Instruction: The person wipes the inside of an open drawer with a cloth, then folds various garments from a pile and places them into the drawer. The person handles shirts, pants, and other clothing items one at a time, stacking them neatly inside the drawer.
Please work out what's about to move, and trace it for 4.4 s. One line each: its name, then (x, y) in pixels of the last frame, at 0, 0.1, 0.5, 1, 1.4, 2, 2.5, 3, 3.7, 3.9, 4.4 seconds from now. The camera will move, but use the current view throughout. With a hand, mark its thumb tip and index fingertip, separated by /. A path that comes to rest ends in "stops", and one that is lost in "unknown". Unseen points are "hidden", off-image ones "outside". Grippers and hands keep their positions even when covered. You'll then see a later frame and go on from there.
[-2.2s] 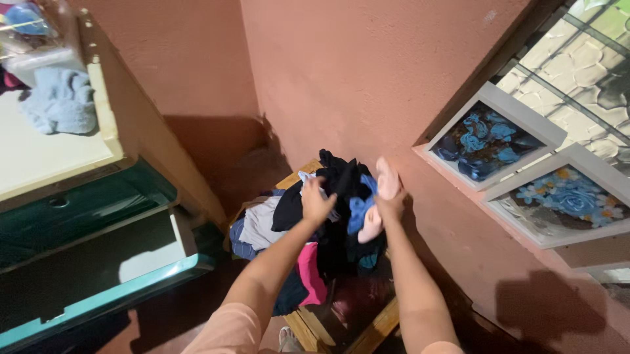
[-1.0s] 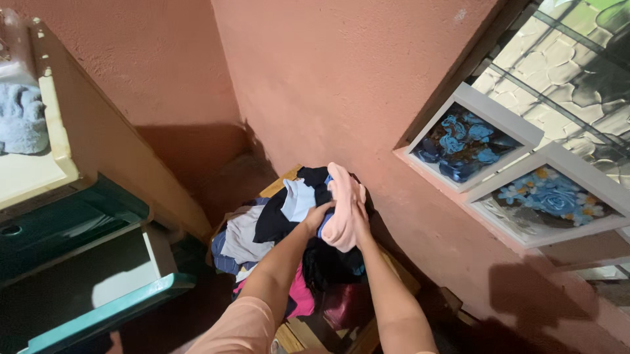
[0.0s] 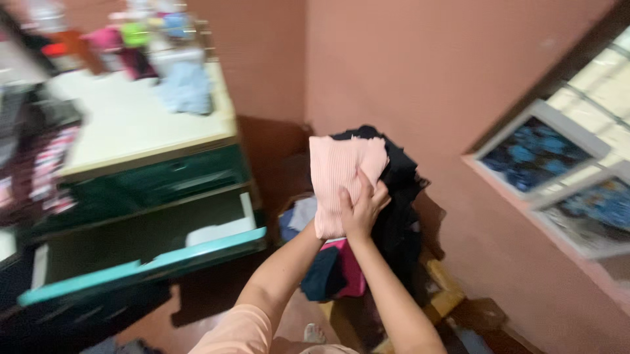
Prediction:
peach, blue and black clothes bundle: (352, 182) (329, 176) (109, 128) (89, 127) (87, 125) (84, 121) (96, 118) stops
light blue folded garment: (371, 194) (371, 194) (371, 194) (371, 194) (371, 194) (371, 194) (371, 194) (371, 194) (382, 196) (383, 196) (380, 179)
hot pink striped garment: hidden (384, 219) (384, 219) (384, 219) (384, 219) (384, 219) (384, 219) (384, 219) (384, 219) (371, 207) (372, 205)
left hand: (341, 177)/(363, 173) (317, 171)/(340, 166) (122, 151)/(165, 135) (34, 136)/(80, 120) (59, 143)/outside (40, 114)/(13, 91) (36, 101)/outside (289, 177)/(291, 156) (340, 232)/(343, 214) (338, 233)/(342, 217) (332, 200)/(329, 193)
right hand: (339, 190)/(360, 171) (310, 185)/(331, 162) (77, 165)/(83, 122) (67, 123)/(79, 104) (99, 108)/(112, 97) (60, 128)/(53, 102) (94, 139)/(86, 110) (330, 174)/(331, 157) (402, 192)/(396, 213) (397, 195)/(395, 207) (392, 185)/(397, 172)

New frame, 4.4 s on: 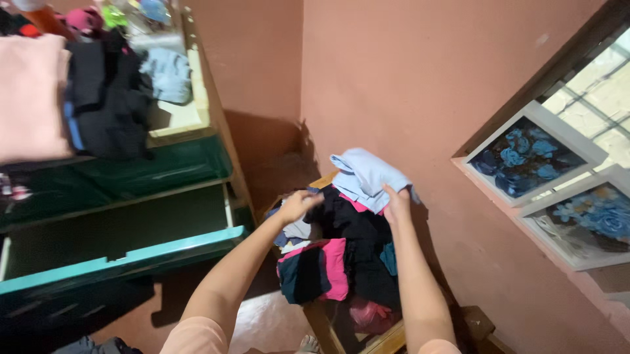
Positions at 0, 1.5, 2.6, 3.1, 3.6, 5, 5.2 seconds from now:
light blue folded garment: (369, 179) outside hidden hidden hidden outside outside
hot pink striped garment: (358, 205) outside hidden hidden hidden outside outside
dark teal and pink folded clothes: (312, 271) (312, 271) (312, 271) (324, 280) (320, 287) outside outside
black and white folded clothes: hidden hidden hidden hidden hidden outside (14, 142)
left hand: (319, 199)/(317, 193) outside (304, 234)/(301, 231) (319, 284)/(314, 250) (316, 289)/(310, 259) outside outside
right hand: (381, 185)/(386, 172) outside (352, 233)/(349, 233) (334, 277)/(353, 255) (332, 282)/(350, 258) (90, 55)/(91, 62) (103, 59)/(126, 52)

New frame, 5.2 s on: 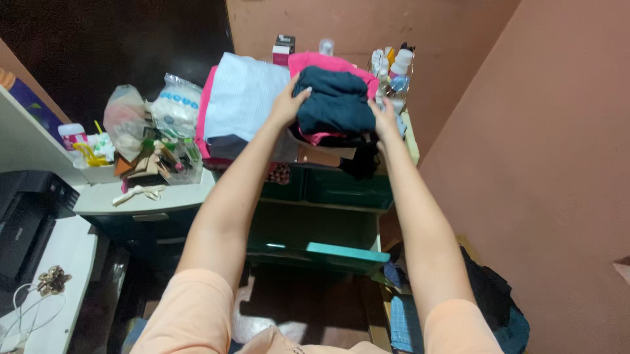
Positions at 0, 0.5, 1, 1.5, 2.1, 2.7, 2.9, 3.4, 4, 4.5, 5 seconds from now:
dark teal and pink folded clothes: (333, 100) (329, 105) (321, 101) (329, 96) (324, 91) (323, 87) (332, 87) stops
black and white folded clothes: (335, 144) (330, 155) (323, 152) (333, 142) stops
wide teal plastic drawer: (310, 238) (310, 238) (310, 238) (310, 238) (310, 238) (310, 238) (310, 238) (304, 238) (297, 247) (281, 253) (281, 253)
left hand: (310, 94)/(299, 76) (324, 119)/(288, 88) (320, 100)/(302, 84) (302, 87)/(297, 88) (294, 100)/(291, 101) (265, 108)/(259, 89) (281, 120)/(272, 106) (294, 261)/(295, 236) (282, 272)/(299, 265) (292, 263)/(288, 254) (206, 105)/(205, 113)
right hand: (370, 102)/(375, 99) (346, 95)/(355, 87) (338, 82)/(357, 65) (309, 93)/(306, 77) (303, 88)/(301, 77) (298, 83)/(308, 72) (300, 85)/(309, 71) (308, 125)/(310, 96) (329, 179)/(318, 154) (282, 164)/(279, 139) (247, 157)/(252, 124)

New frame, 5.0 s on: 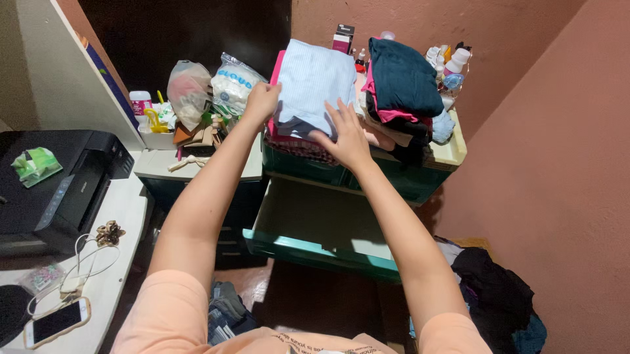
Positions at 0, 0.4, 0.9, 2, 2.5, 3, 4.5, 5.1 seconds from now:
light blue folded garment: (315, 87) (318, 91) (318, 91) (319, 124) (315, 137) (318, 197) (300, 215) (294, 213)
left hand: (281, 85)/(277, 93) (295, 95)/(286, 101) (298, 91)/(303, 93) (308, 259)/(320, 237) (309, 253)/(320, 243) (248, 168)/(295, 168) (299, 233)/(296, 218) (300, 201)/(299, 196)
right hand: (318, 135)/(327, 106) (340, 122)/(333, 104) (341, 116)/(341, 113) (333, 129)/(323, 120) (328, 144)/(317, 134) (340, 196)/(323, 182) (298, 236)/(299, 244) (316, 191)/(314, 188)

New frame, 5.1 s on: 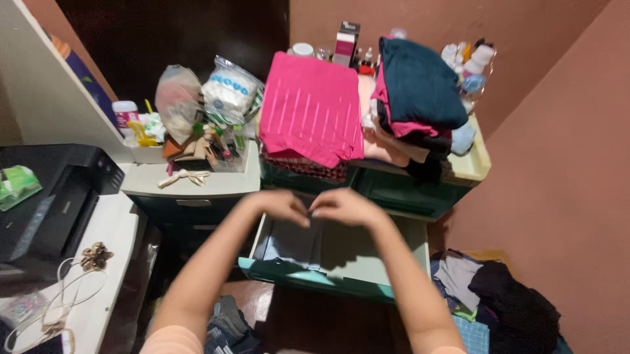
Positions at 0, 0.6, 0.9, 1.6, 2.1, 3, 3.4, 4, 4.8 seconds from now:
hot pink striped garment: (311, 108) (311, 107) (315, 103) (307, 117) (304, 241) (304, 235) (300, 231) (309, 249) (309, 249)
left hand: (301, 223)/(299, 216) (286, 104)/(276, 94) (297, 101)/(287, 82) (290, 116)/(299, 101) (278, 212)/(289, 217) (288, 219)/(285, 201) (303, 251)/(294, 254) (318, 208)/(320, 202) (378, 138)/(386, 123)
right hand: (319, 214)/(317, 209) (332, 116)/(350, 98) (331, 118)/(345, 100) (344, 112)/(347, 102) (330, 240)/(319, 228) (311, 233)/(305, 228) (311, 237)/(308, 236) (324, 201)/(325, 203) (412, 132)/(410, 90)

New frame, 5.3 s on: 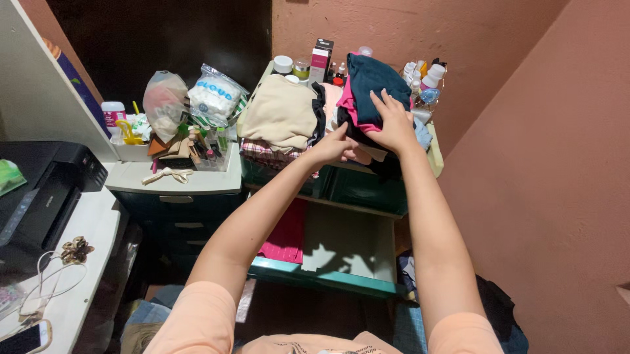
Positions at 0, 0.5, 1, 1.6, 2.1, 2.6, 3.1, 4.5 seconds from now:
dark teal and pink folded clothes: (376, 90) (382, 71) (368, 103) (362, 71) (319, 67) (322, 82) (312, 160) (281, 226)
left hand: (352, 144)/(348, 123) (357, 124)/(362, 115) (357, 96)/(370, 103) (337, 70)/(347, 71) (288, 64)/(303, 65) (288, 87)/(309, 83) (288, 161)/(301, 158) (269, 214)/(268, 201)
right hand: (371, 132)/(373, 93) (402, 94)/(401, 68) (374, 140)/(374, 113) (352, 126)/(367, 110) (355, 111)/(361, 91) (358, 108)/(340, 105) (346, 121)/(311, 123) (294, 214)/(290, 211)

